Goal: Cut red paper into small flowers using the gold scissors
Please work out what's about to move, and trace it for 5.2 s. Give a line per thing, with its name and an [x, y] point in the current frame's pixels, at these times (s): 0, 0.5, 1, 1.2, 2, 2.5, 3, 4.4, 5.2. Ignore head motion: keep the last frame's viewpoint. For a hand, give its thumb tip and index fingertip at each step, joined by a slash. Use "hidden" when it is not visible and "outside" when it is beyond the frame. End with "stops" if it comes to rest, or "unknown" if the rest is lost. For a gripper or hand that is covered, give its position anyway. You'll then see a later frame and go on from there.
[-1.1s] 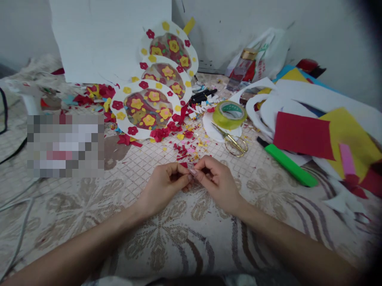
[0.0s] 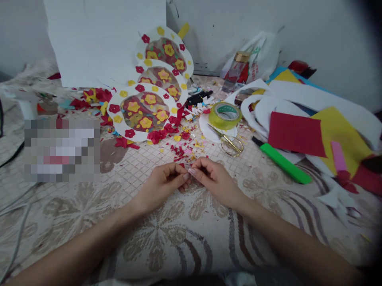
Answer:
gold scissors: [227, 140] [227, 140] [227, 140] [227, 140] [227, 137] [204, 160] [204, 159] [204, 168] [198, 180]
small red paper piece: [189, 172] [189, 174] [190, 173] [189, 173] [186, 168] [190, 172] [191, 174] [184, 167] [177, 157]
left hand: [190, 176]/[189, 180] [191, 178]/[190, 182] [192, 178]/[190, 182] [191, 175]/[188, 179] [189, 171]/[185, 174] [191, 177]/[190, 178] [193, 180]/[191, 181] [185, 168]/[183, 171] [177, 160]/[176, 162]
right hand: [191, 171]/[193, 176] [190, 170]/[194, 179] [191, 172]/[192, 180] [205, 158]/[206, 164] [221, 144]/[224, 141] [191, 170]/[193, 171] [191, 170]/[193, 173] [200, 175]/[198, 180] [189, 187]/[202, 193]

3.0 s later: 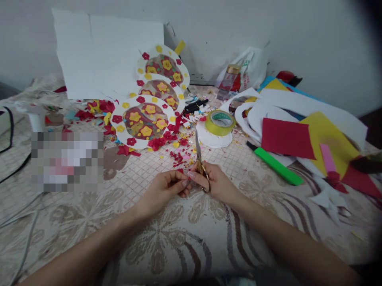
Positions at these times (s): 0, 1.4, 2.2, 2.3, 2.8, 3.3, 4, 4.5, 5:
gold scissors: [201, 164] [199, 172] [194, 183] stops
small red paper piece: [189, 179] [183, 172] [176, 163] stops
left hand: [191, 184]/[189, 185] [184, 173]/[181, 176] [176, 166]/[175, 167] stops
right hand: [189, 175]/[191, 178] [197, 179]/[195, 184] [187, 191]/[200, 196] [187, 191]/[200, 197] [185, 190]/[200, 196] [186, 190]/[200, 197] [185, 191]/[198, 198] [190, 189]/[204, 197] [189, 189]/[204, 196]

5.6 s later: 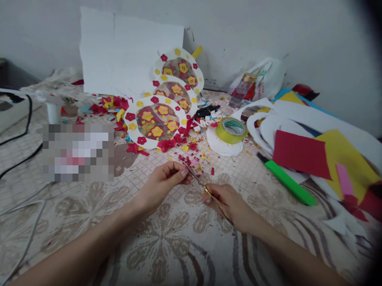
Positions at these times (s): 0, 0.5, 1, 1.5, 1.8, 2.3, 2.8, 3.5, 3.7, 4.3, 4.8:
gold scissors: [207, 191] [212, 192] [213, 191] [213, 191] [212, 190] [212, 191] [212, 188] [216, 176] [216, 175] [216, 176] [214, 178]
small red paper piece: [188, 168] [189, 170] [189, 171] [189, 171] [188, 170] [188, 170] [187, 168] [199, 184] stops
left hand: [189, 172]/[186, 174] [191, 175]/[188, 177] [191, 176]/[187, 176] [190, 176]/[187, 177] [191, 175]/[187, 177] [191, 174]/[187, 176] [189, 172]/[186, 174] [199, 187]/[197, 188] stops
right hand: [197, 196]/[212, 205] [212, 196]/[219, 210] [209, 199]/[222, 207] [209, 201]/[222, 208] [206, 200]/[220, 208] [211, 198]/[220, 207] [207, 195]/[218, 204] [203, 187]/[202, 185] [202, 187]/[202, 186] [203, 185]/[203, 187] [200, 191]/[204, 189]

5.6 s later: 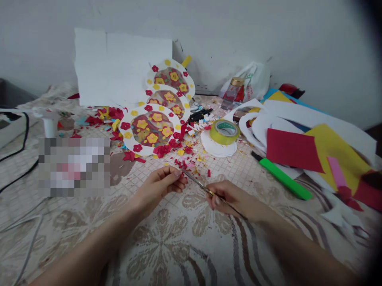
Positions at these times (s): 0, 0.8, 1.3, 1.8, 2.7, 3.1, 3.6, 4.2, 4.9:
left hand: [183, 173]/[181, 177] [181, 173]/[176, 174] [182, 174]/[177, 175] [182, 174]/[178, 175] [177, 169]/[172, 169] [177, 170]/[174, 168] [179, 171]/[176, 170] stops
right hand: [208, 204]/[218, 208] [211, 205]/[222, 210] [209, 205]/[222, 210] [206, 204]/[221, 209] [204, 198]/[220, 203] [202, 204]/[217, 206] [199, 200]/[217, 205] stops

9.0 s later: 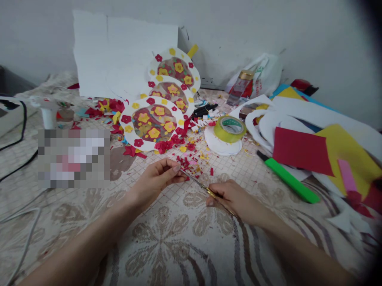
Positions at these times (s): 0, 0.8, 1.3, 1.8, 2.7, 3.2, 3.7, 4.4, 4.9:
gold scissors: [210, 192] [236, 159] [240, 157] stops
small red paper piece: [180, 167] [180, 165] [190, 175] [194, 183] [195, 179] stops
left hand: [182, 168]/[179, 169] [181, 168]/[179, 167] [190, 179]/[189, 174] [194, 186]/[193, 180] [193, 184]/[192, 180] [194, 184]/[191, 179] [194, 184]/[191, 179] [190, 182]/[191, 179] [190, 182]/[189, 178]
right hand: [201, 202]/[220, 207] [230, 166]/[240, 166] [203, 183]/[197, 179] [199, 187]/[197, 187] [198, 182]/[198, 183] [200, 182]/[198, 184] [200, 183]/[199, 185] [198, 184]/[198, 183] [197, 184]/[197, 181]

